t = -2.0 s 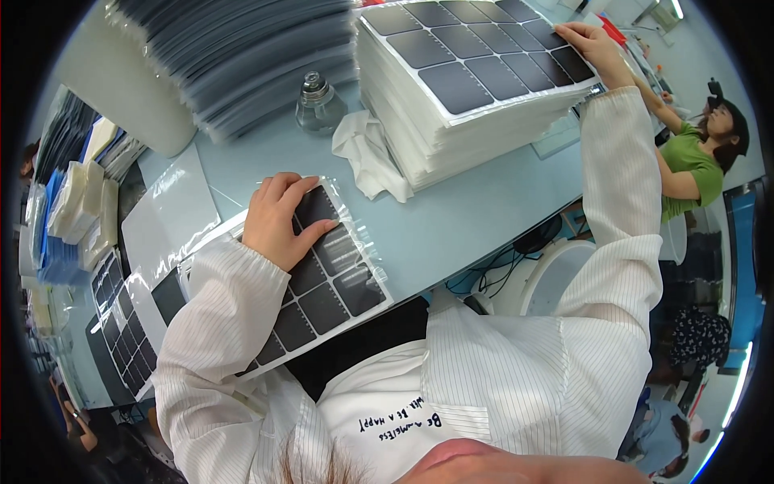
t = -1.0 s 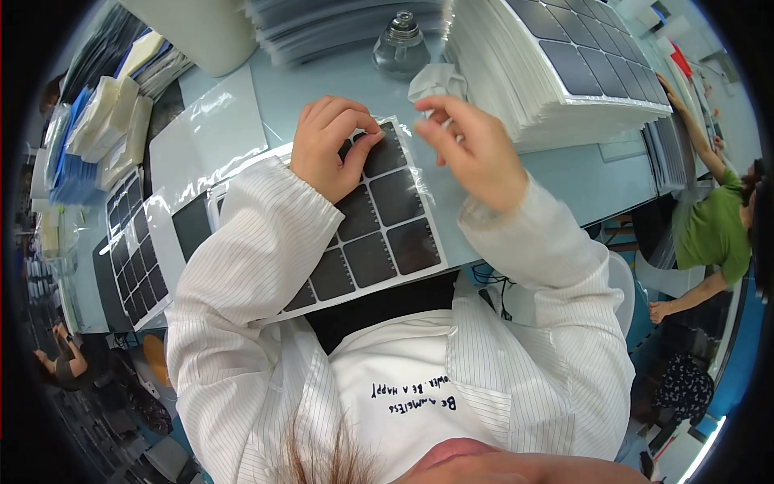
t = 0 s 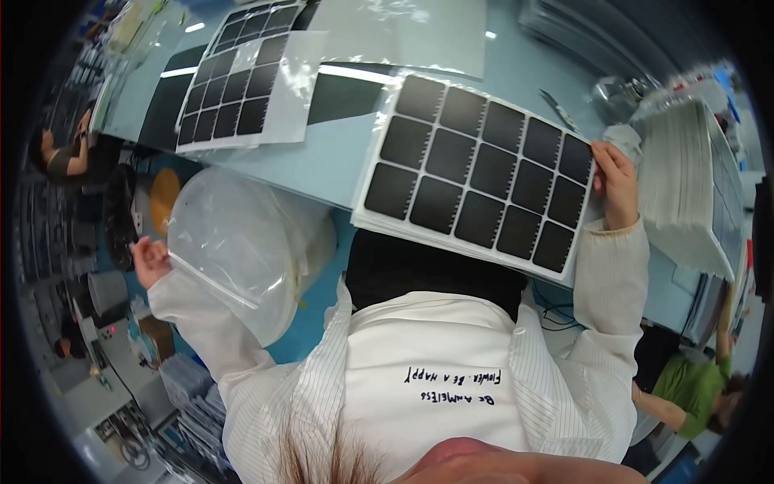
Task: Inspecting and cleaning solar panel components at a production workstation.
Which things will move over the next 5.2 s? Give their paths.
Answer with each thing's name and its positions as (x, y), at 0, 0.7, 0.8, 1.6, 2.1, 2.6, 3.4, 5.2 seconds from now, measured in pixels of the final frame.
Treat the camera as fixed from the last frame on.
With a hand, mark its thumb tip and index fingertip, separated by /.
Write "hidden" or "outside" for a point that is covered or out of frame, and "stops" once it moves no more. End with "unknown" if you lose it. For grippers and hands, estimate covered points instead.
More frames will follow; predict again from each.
white sheet with 15 dark panels: (492, 171) (495, 172) (494, 172) (468, 176) (465, 199) (470, 215) (474, 216) (465, 183)
clear protective film: (230, 260) (235, 249) (239, 244) (226, 206) hidden hidden hidden hidden
left hand: (133, 248)/(148, 237) (216, 240)/(204, 238) (207, 232)/(197, 229) (355, 136)/(345, 145) (341, 149)/(328, 164) (341, 168)/(327, 177) (343, 164)/(329, 177) (335, 131)/(326, 148)
right hand: (596, 146)/(587, 151) (599, 146)/(591, 152) (596, 146)/(586, 152) (582, 177)/(578, 188) (597, 207)/(600, 227) (613, 225)/(614, 239) (622, 224)/(618, 237) (615, 194)/(613, 215)

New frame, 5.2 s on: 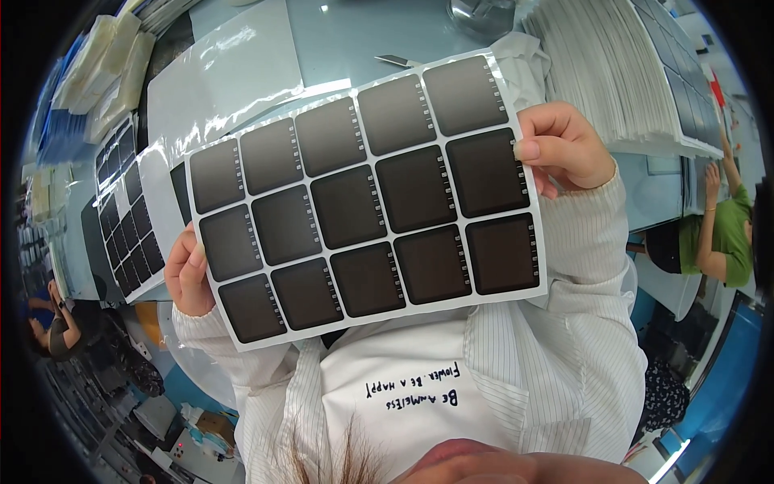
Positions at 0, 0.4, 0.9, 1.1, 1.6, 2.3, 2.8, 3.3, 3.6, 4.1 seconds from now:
white sheet with 15 dark panels: (348, 206) (357, 201) (364, 180) (362, 181) (345, 186) (340, 189) (356, 182) (359, 185) (360, 185) (347, 154)
left hand: (199, 251)/(204, 267) (202, 245)/(209, 260) (204, 223)/(213, 239) (201, 221)/(212, 237) (191, 226)/(196, 236) (194, 223)/(188, 240) (197, 221)/(204, 226) (202, 224)/(209, 239) (204, 229)/(212, 243) (187, 241)/(194, 250)
right hand: (519, 148)/(529, 172) (540, 135)/(544, 160) (542, 105)/(545, 133) (541, 107)/(540, 136) (524, 115)/(530, 143) (521, 120)/(531, 148) (524, 113)/(534, 141) (530, 108)/(529, 135) (529, 112)/(533, 136) (544, 123)/(543, 138)

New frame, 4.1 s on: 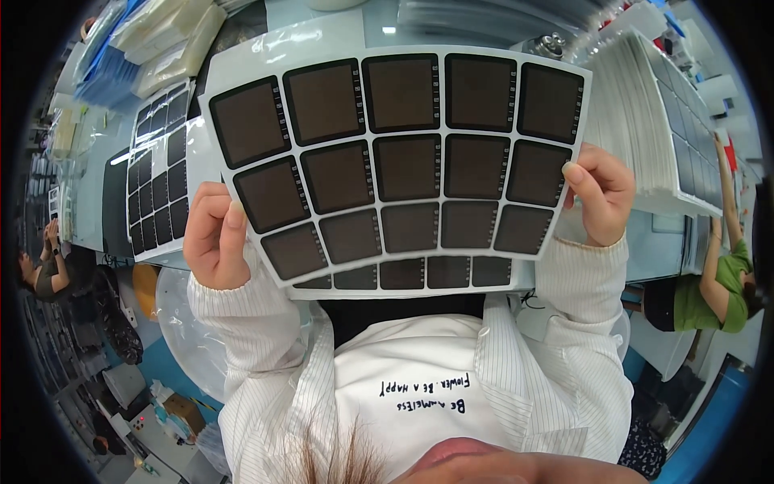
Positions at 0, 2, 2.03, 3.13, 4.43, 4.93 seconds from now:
white sheet with 15 dark panels: (408, 167) (655, 104) (654, 103) (682, 116) stops
left hand: (237, 209)/(240, 220) (627, 90)/(597, 101) (620, 95)/(589, 106) (497, 174)/(501, 135) (493, 157)/(513, 133) (493, 150)/(501, 143)
right hand: (570, 171)/(567, 183) (721, 141)/(711, 137) (720, 140)/(711, 137) (711, 197)/(711, 162) (535, 140)/(529, 115) (532, 133)/(530, 118)

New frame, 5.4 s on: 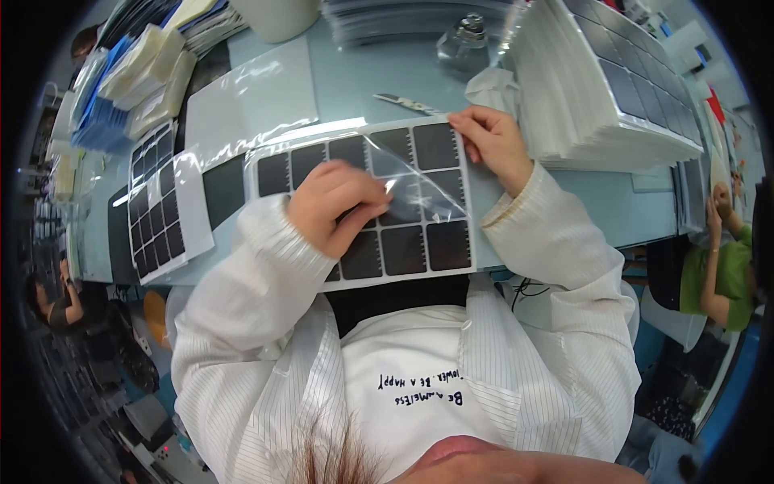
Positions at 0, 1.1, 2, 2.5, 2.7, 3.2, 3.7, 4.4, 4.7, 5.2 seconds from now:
white sheet with 15 dark panels: (360, 211) (362, 204) (344, 214) (352, 226) (358, 237) (359, 252) (373, 253) (373, 234) (364, 230) (352, 215)
clear protective film: (393, 194) (224, 351) (176, 322) hidden hidden hidden hidden hidden hidden hidden
left hand: (376, 208)/(381, 204) (183, 376)/(185, 380) (242, 227)/(243, 232) (237, 243)/(234, 253) (237, 253)/(231, 263) (235, 268)/(230, 276) (245, 265)/(241, 274) (241, 247)/(242, 262) (234, 242)/(235, 258) (222, 230)/(224, 241)
right hand: (453, 119)/(452, 132) (466, 116)/(462, 127) (453, 159)/(457, 172) (465, 188)/(480, 205) (480, 197)/(495, 215) (487, 217)/(503, 230) (509, 214)/(520, 229) (519, 178)/(521, 204) (509, 173)/(513, 198) (488, 158)/(496, 185)

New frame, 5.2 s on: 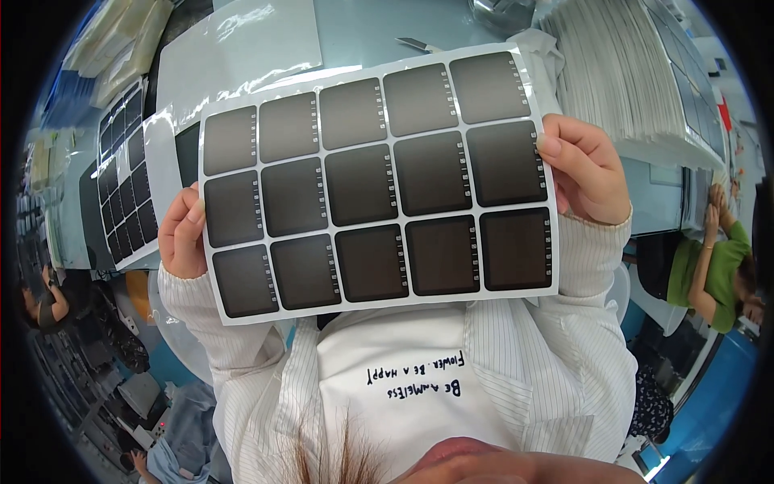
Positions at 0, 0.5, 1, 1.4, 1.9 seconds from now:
white sheet with 15 dark panels: (362, 184) (362, 171) (381, 167) stops
left hand: (199, 209)/(203, 222) (195, 190)/(200, 204) (211, 184)/(217, 201) (222, 182)/(228, 203) (201, 204)/(206, 224)
right hand: (546, 137)/(548, 168) (549, 117)/(547, 148) (570, 110)/(565, 135) (582, 112)/(574, 129) (607, 134)/(599, 153)

